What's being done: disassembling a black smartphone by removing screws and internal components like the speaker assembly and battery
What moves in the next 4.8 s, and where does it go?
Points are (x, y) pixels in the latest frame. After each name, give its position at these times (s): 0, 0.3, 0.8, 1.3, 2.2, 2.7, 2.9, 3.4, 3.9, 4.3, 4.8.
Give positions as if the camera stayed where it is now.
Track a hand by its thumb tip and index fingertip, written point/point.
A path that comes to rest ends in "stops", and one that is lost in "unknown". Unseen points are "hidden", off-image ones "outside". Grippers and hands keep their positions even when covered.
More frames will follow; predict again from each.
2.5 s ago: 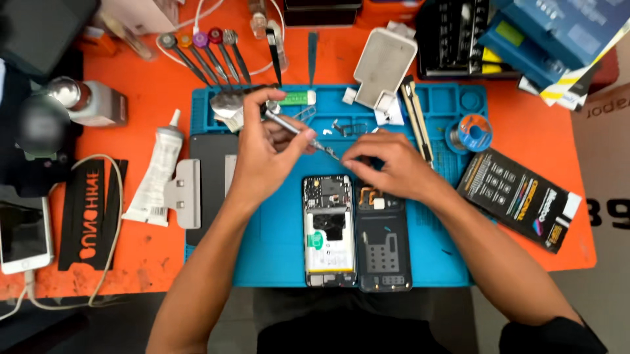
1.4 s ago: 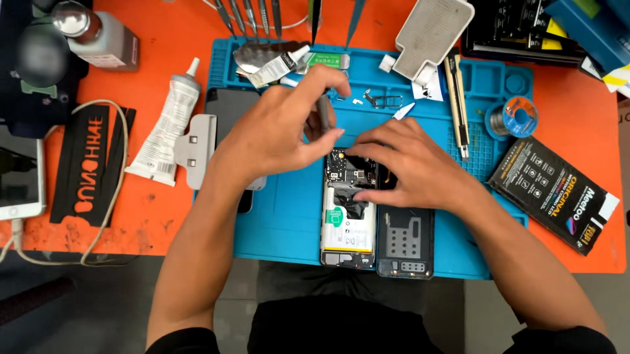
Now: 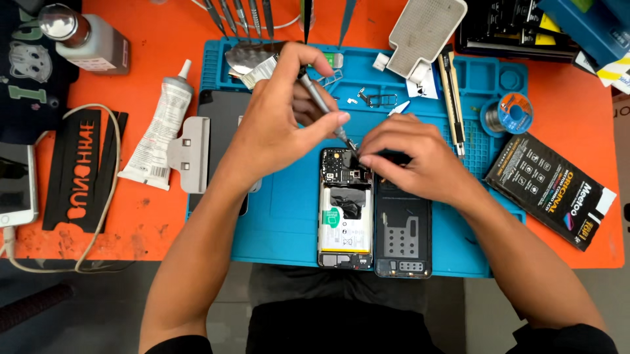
silver precision screwdriver: (326, 108) (339, 119) (319, 128) (342, 154) (309, 99) (303, 95) (302, 94) (337, 119) (351, 141) hidden hidden
black and silver motherboard cover plate: (346, 168) (346, 168) (346, 168) (346, 168) (345, 167) (344, 165) (344, 164) (347, 170) (355, 175) stops
left hand: (348, 119)/(325, 80) (361, 141)/(352, 100) (336, 143)/(334, 103) (361, 151)/(355, 112) (331, 99)/(308, 52) (323, 88)/(296, 42) (321, 86)/(294, 43) (357, 142)/(356, 87) (364, 161)/(369, 123) (365, 167)/(373, 131) (359, 182)/(391, 155)
right hand: (359, 159)/(363, 162) (358, 170)/(367, 162) (355, 190)/(351, 156) (361, 206)/(359, 150) (355, 170)/(362, 170) (350, 183)/(355, 180) (351, 182)/(354, 176) (362, 194)/(362, 191) stops

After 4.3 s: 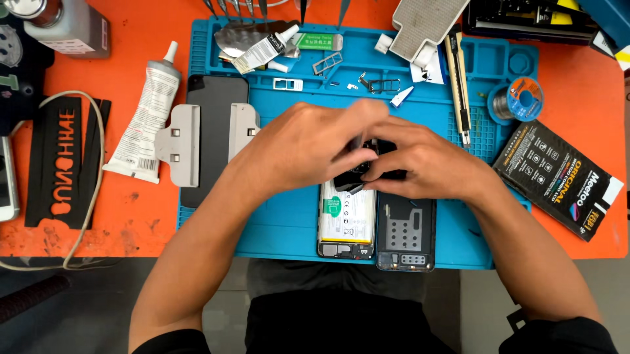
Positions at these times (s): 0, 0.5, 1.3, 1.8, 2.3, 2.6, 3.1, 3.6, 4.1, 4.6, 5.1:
silver precision screwdriver: hidden hidden (347, 122) (320, 92) (331, 96) (346, 107) (302, 79) (301, 77) (315, 82) stops
black and silver motherboard cover plate: (356, 169) (356, 167) (356, 163) (349, 156) (351, 155) (353, 159) (348, 157) (423, 156) (420, 174) (428, 165) (423, 164)
left hand: (368, 158)/(377, 119) (362, 174)/(397, 145) (369, 142)/(365, 99) (351, 103)/(322, 56) (366, 105)/(326, 62) (381, 123)/(352, 76) (335, 77)/(295, 32) (331, 69)/(294, 20) (341, 82)/(313, 26) (343, 86)/(320, 31) (339, 79)/(317, 26)
right hand: (366, 189)/(366, 182) (365, 189)/(361, 181) (367, 180)/(371, 176) (368, 184)/(374, 177) (370, 146)/(374, 147) (366, 162)/(382, 148) (357, 182)/(361, 175) (431, 137)/(431, 106) (423, 163)/(422, 144) (428, 148)/(422, 144) (431, 145)/(431, 140)

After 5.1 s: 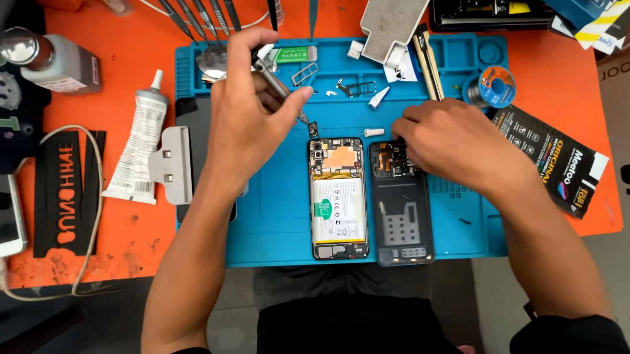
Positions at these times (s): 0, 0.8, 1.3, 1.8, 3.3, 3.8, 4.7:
silver precision screwdriver: (282, 92) (262, 100) (264, 135) (265, 179) stops
black phone back cover: (402, 204) (420, 193) stops
black and silver motherboard cover plate: (402, 160) hidden hidden (447, 119) stops
large white glue tube: (141, 144) (141, 144) (141, 144) (141, 144) (177, 122) (250, 131) (266, 133)
small white glue cap: (374, 132) (370, 113) (353, 106) (349, 124) hidden hidden (356, 112)
left hand: (306, 90)/(277, 44) (294, 83)/(260, 36) (304, 109)/(282, 41) (279, 120)/(274, 104) (270, 82)/(264, 78) (335, 116)/(339, 114) (318, 136)/(333, 97)
right hand: (409, 142)/(409, 137) (373, 115)/(381, 101) (348, 117)/(347, 100) (344, 128)/(334, 116) (340, 131)/(331, 125) (341, 114)/(347, 144) (344, 121)/(341, 112)

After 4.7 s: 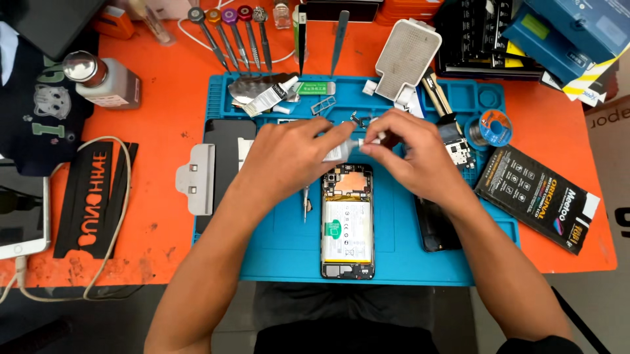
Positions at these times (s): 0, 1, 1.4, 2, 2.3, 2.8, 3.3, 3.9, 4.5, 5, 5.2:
large white glue tube: (295, 152) (287, 143) (288, 144) (286, 145) (285, 146) (297, 148) (293, 148) (290, 155) (235, 148) (176, 143) (181, 141)
small white glue cap: (373, 141) (373, 148) (371, 150) (370, 152) (372, 151) (377, 149) (382, 146) (364, 170) (346, 156) (334, 151) (336, 149)
left hand: (339, 159)/(356, 126) (323, 142)/(343, 113) (325, 141)/(345, 112) (324, 141)/(346, 116) (324, 141)/(351, 122) (341, 144)/(369, 126) (353, 134)/(379, 115) (343, 152)/(371, 133) (284, 129)/(280, 85) (197, 116)/(184, 97) (205, 107)/(185, 93)
right hand: (363, 147)/(362, 139) (373, 149)/(366, 142) (369, 152)/(365, 147) (371, 152)/(370, 149) (377, 147)/(377, 150) (360, 163)/(366, 160) (377, 148)/(370, 148) (367, 167)/(363, 174) (341, 162)/(335, 152) (332, 157)/(327, 148) (335, 155)/(329, 148)

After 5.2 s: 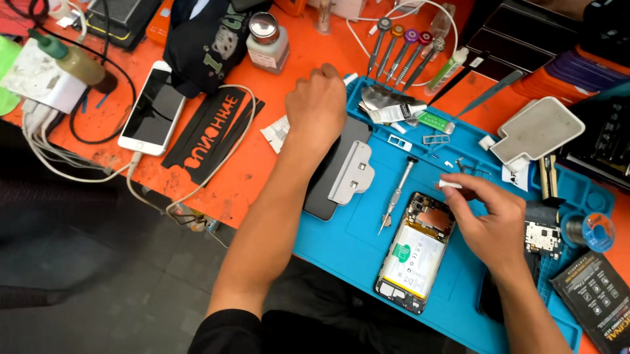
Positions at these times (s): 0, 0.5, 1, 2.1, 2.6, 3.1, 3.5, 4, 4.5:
small white glue cap: (450, 184) (455, 184) (460, 193) (467, 194) (456, 178) (449, 134) (453, 129) (457, 124) (462, 118)
left hand: (332, 96)/(324, 77) (358, 96)/(362, 83) (451, 187)/(458, 181) (460, 193)/(471, 190) (449, 179)/(463, 174) (452, 136)/(449, 133) (443, 110)/(452, 112) (444, 116)/(445, 117) (424, 283)/(417, 252)
right hand: (446, 188)/(443, 179) (452, 188)/(450, 178) (453, 197)/(460, 183) (471, 203)/(471, 195) (474, 202)/(474, 190) (453, 211)/(454, 204) (454, 211)/(455, 203) (453, 210)/(454, 203) (449, 214)/(456, 211)

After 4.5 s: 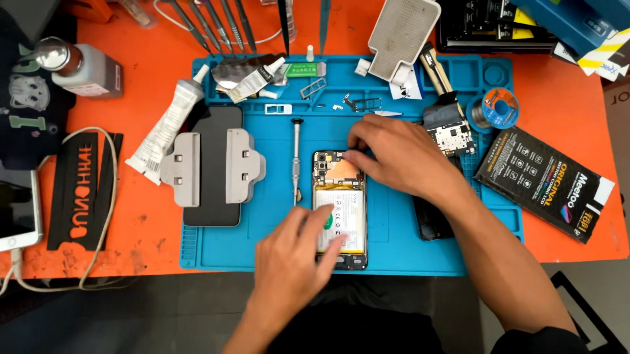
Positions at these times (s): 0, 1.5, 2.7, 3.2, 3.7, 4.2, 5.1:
opened smartphone with white battery: (340, 209) (358, 116) (353, 121) (355, 113) (359, 104) (363, 102) (365, 101)
left hand: (344, 237)/(327, 209) (353, 112)/(342, 97) (349, 119)/(338, 96) (332, 104)/(321, 62) (333, 103)/(340, 77) stops
right hand: (347, 155)/(355, 148) (372, 103)/(398, 69) (379, 101)/(382, 98) (371, 107)/(398, 65) (375, 101)/(406, 64) (378, 100)/(410, 62) (380, 101)/(414, 64)

